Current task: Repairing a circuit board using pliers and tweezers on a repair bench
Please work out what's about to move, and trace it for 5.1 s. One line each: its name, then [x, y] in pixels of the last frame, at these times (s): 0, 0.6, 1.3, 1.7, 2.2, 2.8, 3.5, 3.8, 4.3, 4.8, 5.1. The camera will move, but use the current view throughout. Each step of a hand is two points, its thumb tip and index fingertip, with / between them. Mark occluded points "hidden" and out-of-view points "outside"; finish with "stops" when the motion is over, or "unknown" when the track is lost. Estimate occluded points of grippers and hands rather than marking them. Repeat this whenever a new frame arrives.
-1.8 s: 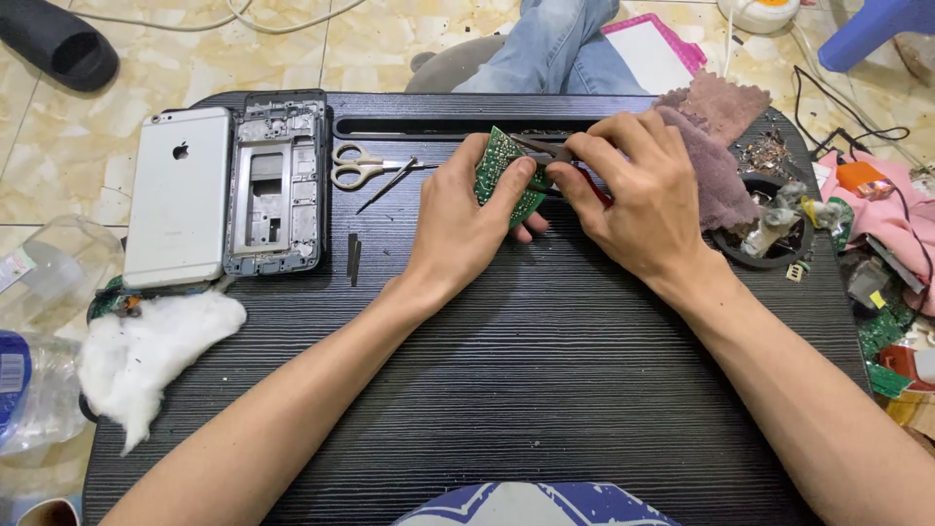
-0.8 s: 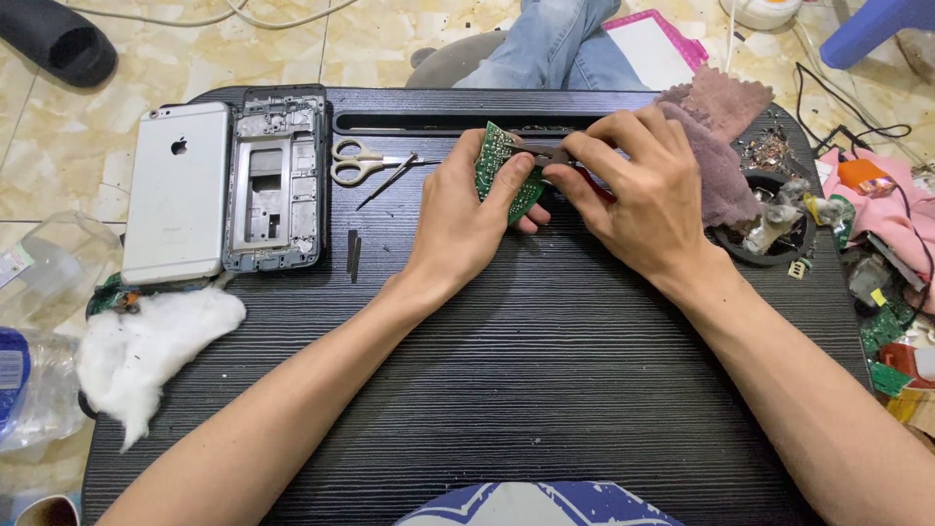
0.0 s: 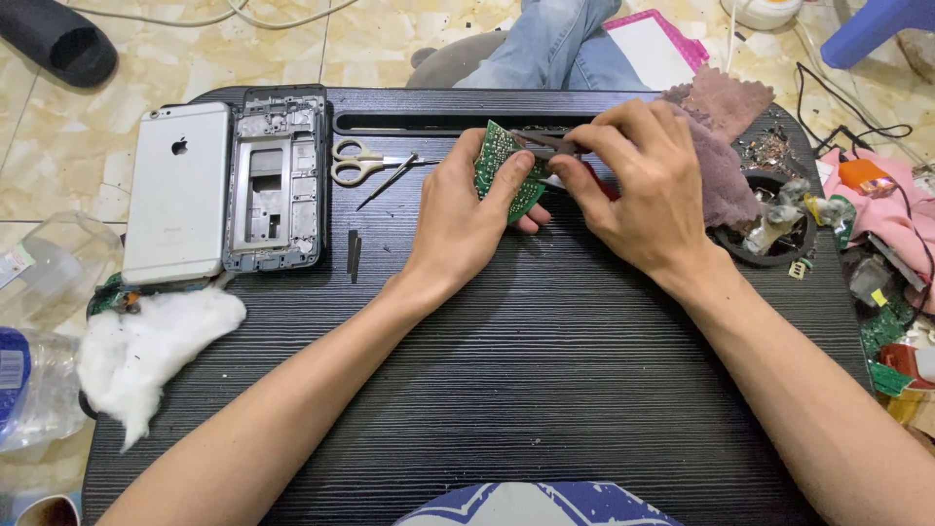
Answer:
red-handled needle-nose pliers: [570, 150] [568, 159] [567, 159] [576, 148] [576, 148] [569, 157] [563, 161] [562, 165] [561, 162] [560, 167] [562, 173]
left hand: [527, 152]/[524, 153] [528, 155]/[531, 154] [528, 157]/[520, 152] [503, 137]/[520, 148] [508, 159]/[525, 155] [527, 159]/[530, 136] [519, 154]/[518, 139] [510, 158]/[508, 144] [510, 151]/[509, 136] [507, 156]/[503, 145] [506, 158]/[505, 142]
right hand: [556, 153]/[573, 142] [557, 156]/[572, 157] [551, 163]/[565, 152] [563, 150]/[581, 147] [564, 150]/[579, 147] [557, 157]/[569, 148] [551, 159]/[564, 155] [545, 162]/[558, 163] [548, 161]/[564, 156] [543, 165]/[560, 166] [546, 169]/[562, 173]

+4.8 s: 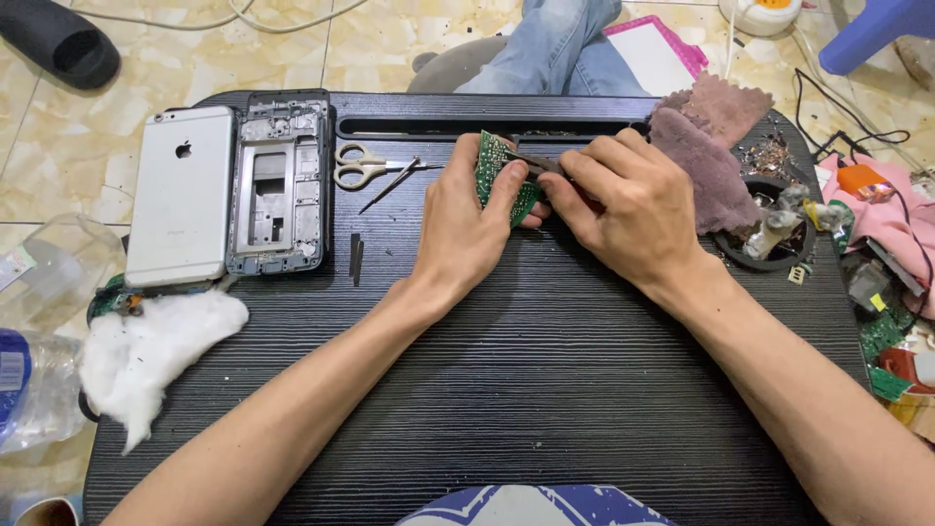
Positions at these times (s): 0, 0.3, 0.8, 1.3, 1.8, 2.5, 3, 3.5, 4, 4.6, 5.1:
red-handled needle-nose pliers: [561, 172] [563, 178] [562, 168] [563, 171] [563, 176] [574, 158] [572, 164] [575, 149] [571, 152] stops
left hand: [508, 160]/[505, 150] [508, 162]/[507, 147] [520, 161]/[516, 148] [524, 166]/[520, 155] [523, 168]/[521, 158] [503, 146]/[520, 145] [507, 159]/[507, 130] [487, 149]/[499, 127] [482, 138]/[504, 128] [486, 152]/[504, 134] [479, 145]/[502, 129]
right hand: [545, 170]/[561, 171] [548, 174]/[564, 178] [548, 169]/[563, 162] [545, 173]/[565, 162] [546, 180]/[564, 172] [560, 160]/[575, 147] [557, 165]/[569, 151] [572, 157]/[569, 128] [566, 157]/[565, 135] [562, 159]/[562, 142] [563, 159]/[562, 144]

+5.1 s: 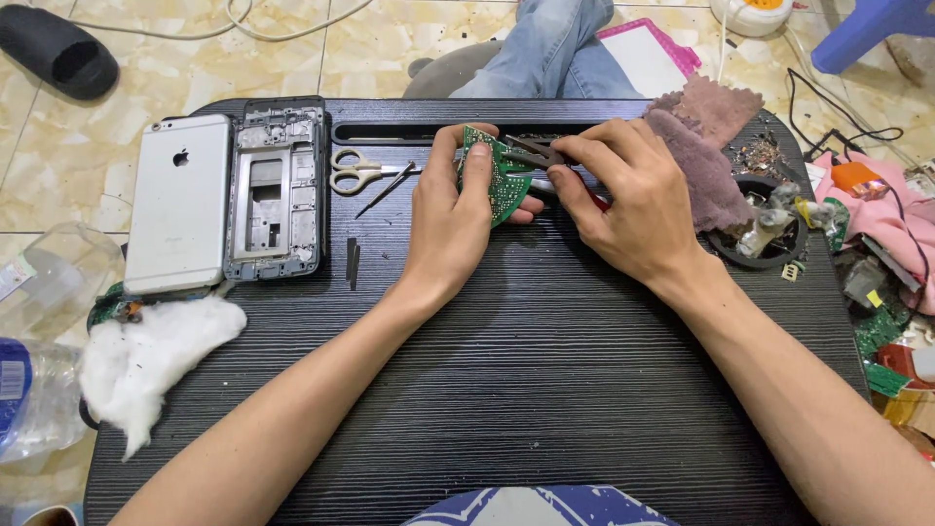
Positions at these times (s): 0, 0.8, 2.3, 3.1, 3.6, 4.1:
left hand: [471, 149]/[495, 132] [487, 156]/[510, 140] [516, 161]/[487, 139] [520, 167]/[501, 155] [513, 158]/[493, 149] [514, 159]/[513, 164]
right hand: [555, 162]/[554, 146] [554, 162]/[553, 145] [553, 166]/[560, 145] [546, 166]/[560, 159] [547, 163]/[554, 150] [541, 172]/[569, 158]

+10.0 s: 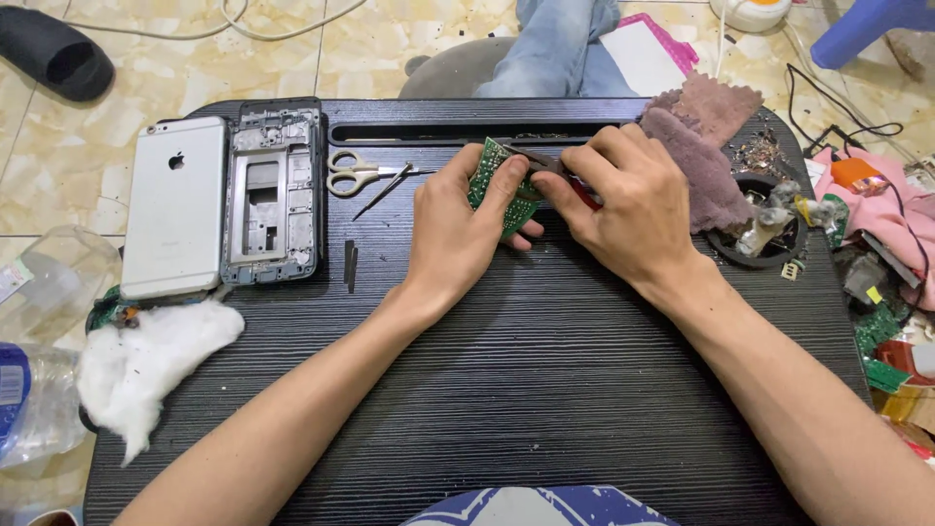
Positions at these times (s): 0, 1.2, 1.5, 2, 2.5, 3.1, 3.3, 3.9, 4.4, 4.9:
right hand: [541, 170]/[566, 167] [543, 165]/[562, 160] [543, 168]/[561, 161] [555, 158]/[568, 172] [550, 158]/[564, 162] [542, 167]/[562, 160] [541, 165]/[560, 155] [541, 164]/[564, 158] [541, 168]/[554, 152] [546, 166]/[547, 148]

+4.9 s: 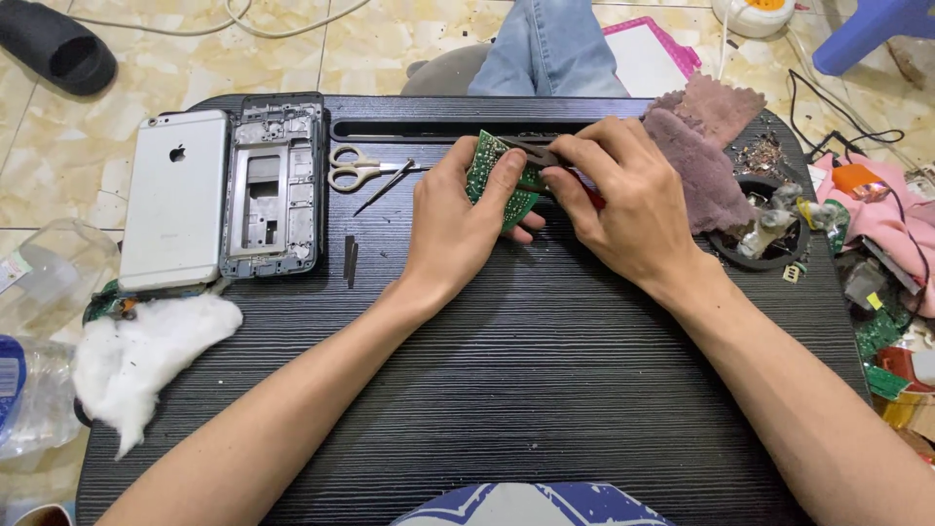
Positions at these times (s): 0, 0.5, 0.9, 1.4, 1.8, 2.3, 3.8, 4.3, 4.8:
green circuit board: [503, 180] [503, 180] [503, 181] [502, 180] [503, 180] [508, 179] [516, 187] [519, 200] [507, 175]
red-handled needle-nose pliers: [557, 159] [558, 158] [557, 164] [556, 159] [573, 144] [560, 154] [558, 162] [577, 147] [563, 153]
left hand: [521, 150]/[520, 164] [521, 146]/[526, 166] [522, 150]/[526, 167] [520, 149]/[525, 164] [519, 149]/[524, 165] [512, 152]/[522, 154] [525, 166]/[535, 163] [536, 183]/[543, 192] [516, 181]/[518, 134]
right hand: [549, 164]/[550, 146] [550, 162]/[557, 149] [554, 165]/[553, 155] [547, 163]/[552, 149] [568, 146]/[570, 137] [555, 157]/[559, 147] [553, 163]/[552, 159] [571, 143]/[574, 143] [558, 158]/[557, 142]

